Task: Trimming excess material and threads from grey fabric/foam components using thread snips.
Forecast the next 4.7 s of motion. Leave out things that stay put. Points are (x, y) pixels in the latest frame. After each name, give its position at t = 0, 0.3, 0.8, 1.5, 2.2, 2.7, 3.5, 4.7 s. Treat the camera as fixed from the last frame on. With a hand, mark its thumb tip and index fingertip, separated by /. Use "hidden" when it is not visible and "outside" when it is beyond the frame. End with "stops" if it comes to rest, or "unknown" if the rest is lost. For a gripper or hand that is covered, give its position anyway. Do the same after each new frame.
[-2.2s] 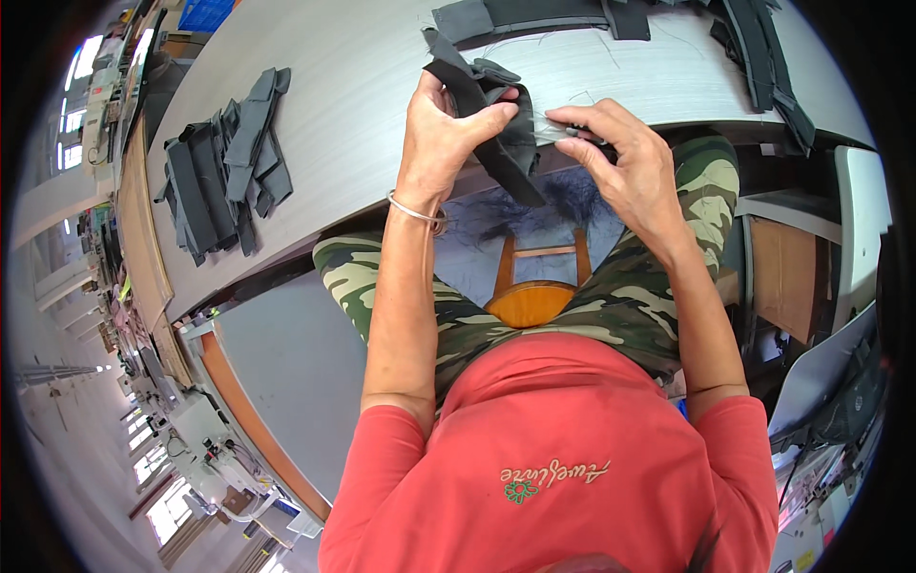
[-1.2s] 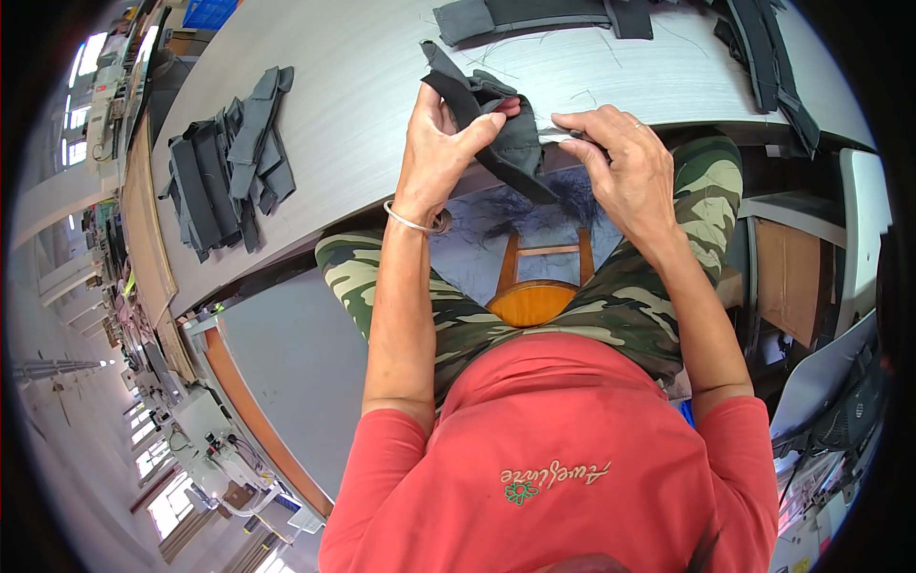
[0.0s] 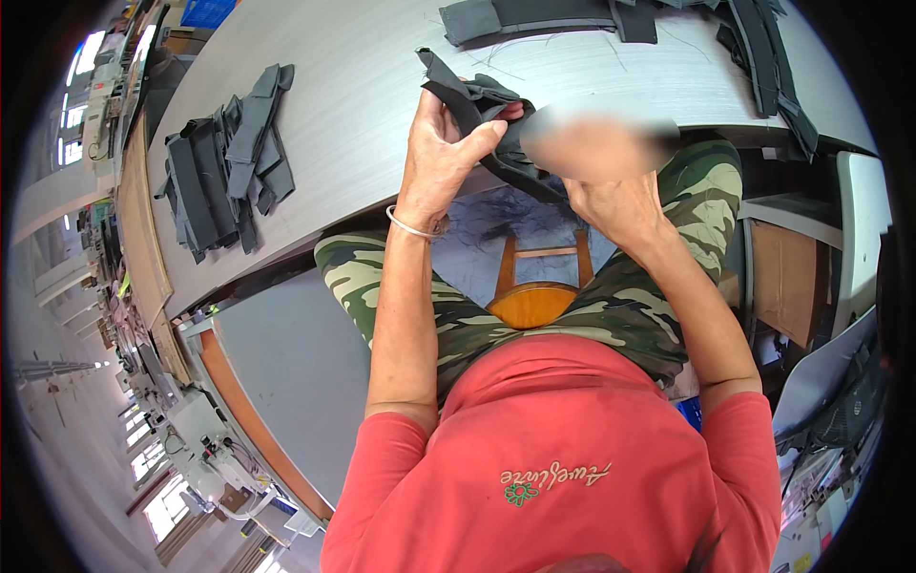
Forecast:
thread snips with yellow ribbon: hidden hidden hidden hidden hidden (556, 139) (597, 175) (503, 210)
grey fabric strip with dark backing: (492, 122) (491, 121) (493, 122) (494, 123) (492, 125) (490, 129) (311, 146) (175, 207)
left hand: (500, 122)/(476, 88) (502, 123)/(479, 86) (500, 124)/(478, 89) (501, 124)/(477, 88) (499, 125)/(480, 91) (495, 134)/(469, 92) (339, 126)/(274, 109) outside
right hand: (545, 161)/(543, 151) (545, 157)/(541, 149) (546, 160)/(541, 151) (552, 157)/(541, 152) (538, 155)/(544, 146) (552, 149)/(555, 135) (589, 188)/(582, 160) (491, 223)/(484, 198)

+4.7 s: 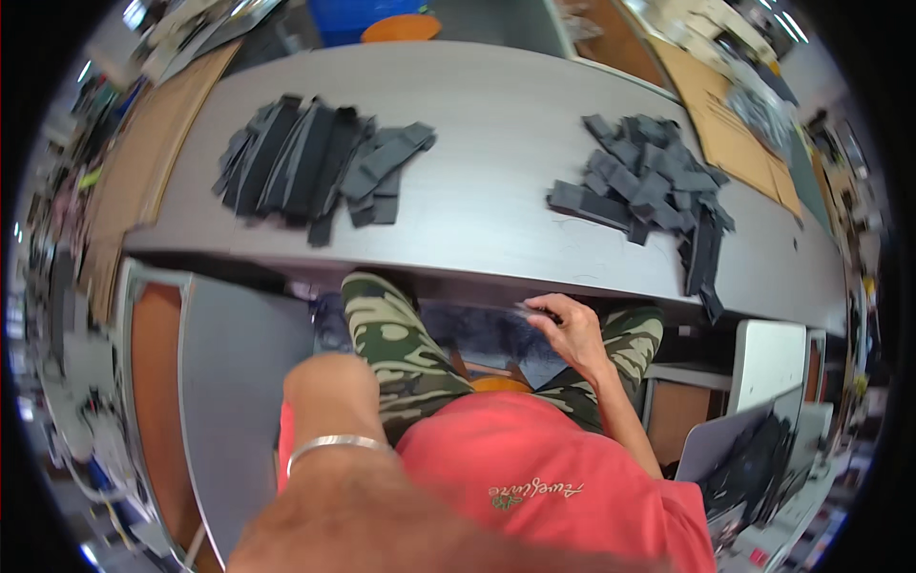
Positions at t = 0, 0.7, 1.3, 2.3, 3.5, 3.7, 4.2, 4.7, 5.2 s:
thread snips with yellow ribbon: (541, 312) (611, 280) (641, 209) (571, 294) (550, 301) (552, 300) (555, 304) (581, 279) (570, 281)
grey fabric strip with dark backing: (653, 191) (653, 191) (652, 181) (534, 261) (547, 273) (548, 278) (543, 287) (543, 304) (553, 310)
left hand: (548, 541)/(602, 546) outside outside (498, 248)/(537, 270) (508, 264)/(543, 292) (511, 269)/(545, 299) (508, 274)/(540, 301) (507, 291)/(536, 307) (523, 303)/(545, 308)
right hand: (531, 317)/(531, 301) (596, 276)/(602, 260) (630, 208)/(632, 211) (569, 299)/(568, 279) (551, 304)/(548, 293) (555, 303)/(549, 295) (556, 308)/(554, 299) (578, 281)/(578, 268) (570, 283)/(569, 273)

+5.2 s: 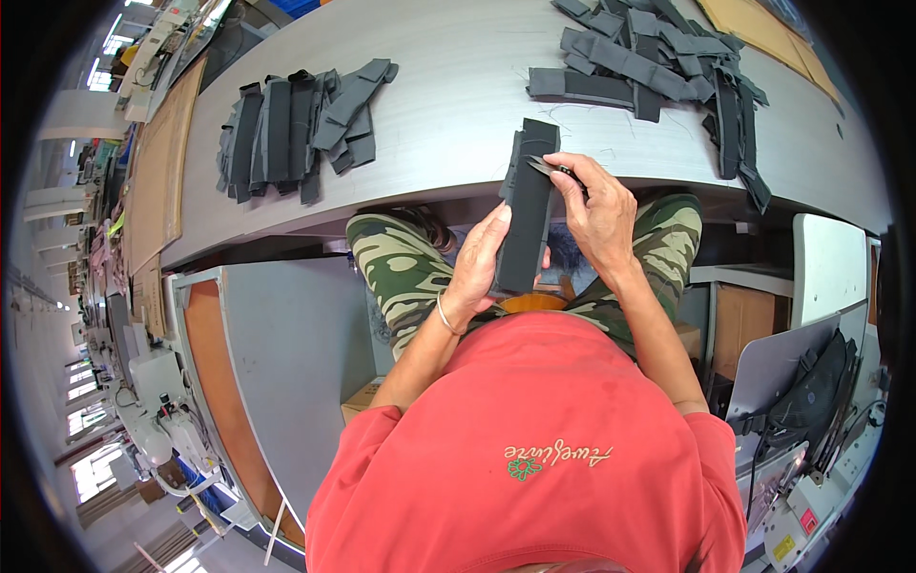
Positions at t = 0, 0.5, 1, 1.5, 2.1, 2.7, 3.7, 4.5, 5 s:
thread snips with yellow ribbon: (555, 170) (566, 164) (590, 144) (586, 155) (554, 228) (598, 167) (563, 208) (545, 206) (549, 206)
grey fabric strip with dark backing: (527, 206) (529, 214) (534, 221) (543, 216) (516, 190) (548, 211) (526, 208) (524, 207) (508, 160)
left hand: (502, 206)/(537, 207) (507, 215)/(538, 220) (503, 217)/(538, 226) (515, 262)/(547, 203) (516, 207)/(518, 191) (532, 249)/(550, 214) (518, 228)/(519, 208) (517, 240)/(513, 218) (497, 222)/(498, 208)
right hand: (556, 173)/(552, 162) (565, 166)/(561, 156) (582, 151)/(580, 137) (558, 162)/(555, 139) (538, 239)/(533, 191) (578, 162)/(584, 189) (563, 215)/(564, 202) (551, 208)/(555, 201) (536, 211)/(530, 202)

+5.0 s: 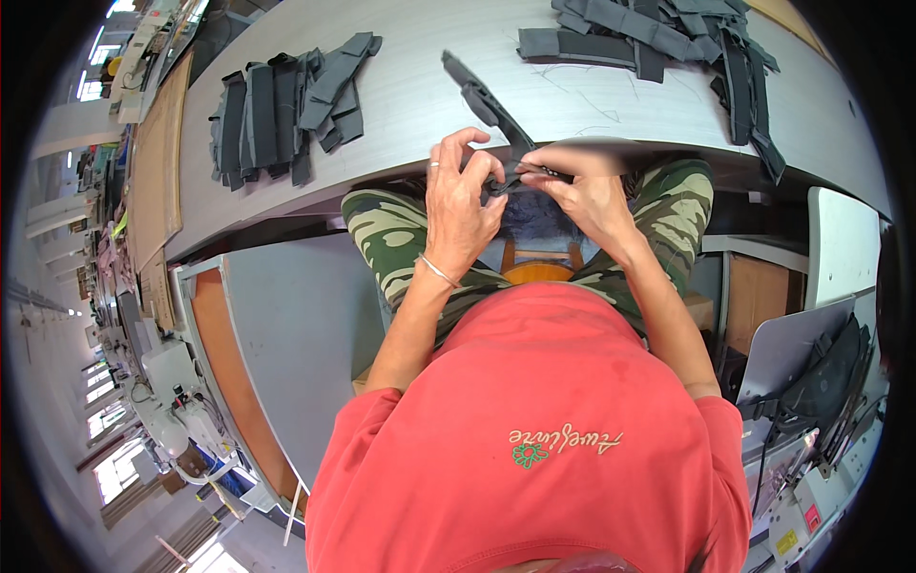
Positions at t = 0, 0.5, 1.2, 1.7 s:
thread snips with yellow ribbon: (547, 172) (558, 139) (561, 165) (523, 165)
grey fabric strip with dark backing: (499, 126) (525, 142) (518, 139) (531, 141)
left hand: (491, 191)/(490, 177) (502, 183)/(500, 182) (506, 188)/(502, 188) (513, 197)/(514, 199)
right hand: (533, 178)/(526, 168) (536, 140)/(533, 126) (554, 171)/(555, 152) (534, 165)/(531, 154)

